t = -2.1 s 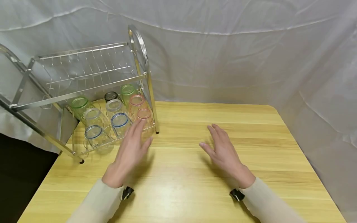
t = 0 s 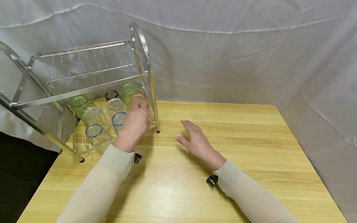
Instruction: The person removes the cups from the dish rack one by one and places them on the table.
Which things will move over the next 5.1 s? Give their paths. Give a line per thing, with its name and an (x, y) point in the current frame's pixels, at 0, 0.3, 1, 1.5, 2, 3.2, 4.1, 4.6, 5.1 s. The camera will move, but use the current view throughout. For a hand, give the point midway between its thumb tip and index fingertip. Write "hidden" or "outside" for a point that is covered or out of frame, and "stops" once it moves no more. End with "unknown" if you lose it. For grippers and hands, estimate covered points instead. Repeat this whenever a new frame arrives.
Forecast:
small pink glass cup: (150, 118) (149, 116) (149, 122) (166, 126) (178, 127) (191, 130) (196, 126) (204, 124) (217, 122)
left hand: (146, 110) (146, 113) (151, 123) (165, 127) (177, 128) (190, 130) (172, 129) (157, 130) (158, 131)
right hand: (180, 129) (181, 128) (183, 123) (189, 123) (191, 123) (197, 127) (202, 123) (209, 121) (220, 117)

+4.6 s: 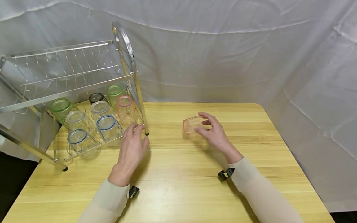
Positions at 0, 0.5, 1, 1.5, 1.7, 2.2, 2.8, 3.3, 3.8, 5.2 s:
small pink glass cup: (193, 125) (206, 121) (224, 118) (238, 116) (241, 115) stops
right hand: (197, 121) (209, 117) (225, 112) (238, 110) (240, 109) (242, 109) stops

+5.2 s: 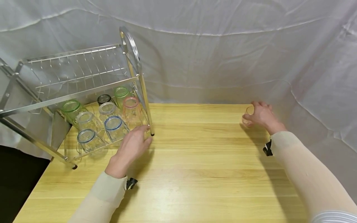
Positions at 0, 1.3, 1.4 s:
left hand: (151, 132) (139, 108) (139, 107)

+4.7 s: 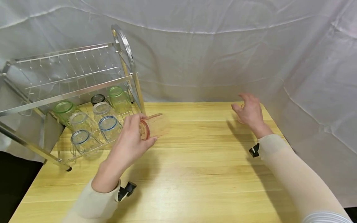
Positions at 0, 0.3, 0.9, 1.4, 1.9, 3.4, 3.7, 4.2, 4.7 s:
large pink glass cup: (153, 127) (164, 128) (174, 130) (182, 133) (183, 134) (196, 125) (205, 119) (221, 113) (224, 113)
left hand: (152, 128) (163, 130) (172, 132) (178, 135) (179, 137) (147, 132) stops
right hand: (237, 100) (230, 104) (207, 116) (192, 127) (190, 130) (202, 119) (209, 113) (220, 106) (223, 107)

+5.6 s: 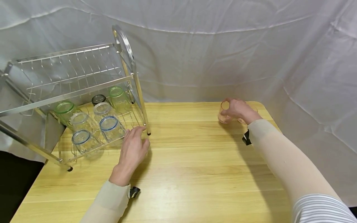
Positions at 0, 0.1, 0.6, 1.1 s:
left hand: (147, 133) (147, 133) (146, 131) (130, 102)

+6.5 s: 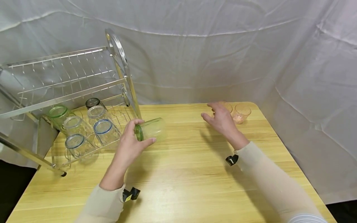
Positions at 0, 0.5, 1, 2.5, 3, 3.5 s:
green glass cup: (150, 130) (164, 133) (172, 135) (190, 123) (196, 113) (199, 114)
left hand: (150, 131) (163, 134) (168, 136) (143, 134) stops
right hand: (206, 109) (193, 116) (180, 130) (191, 119) (195, 109) (197, 108)

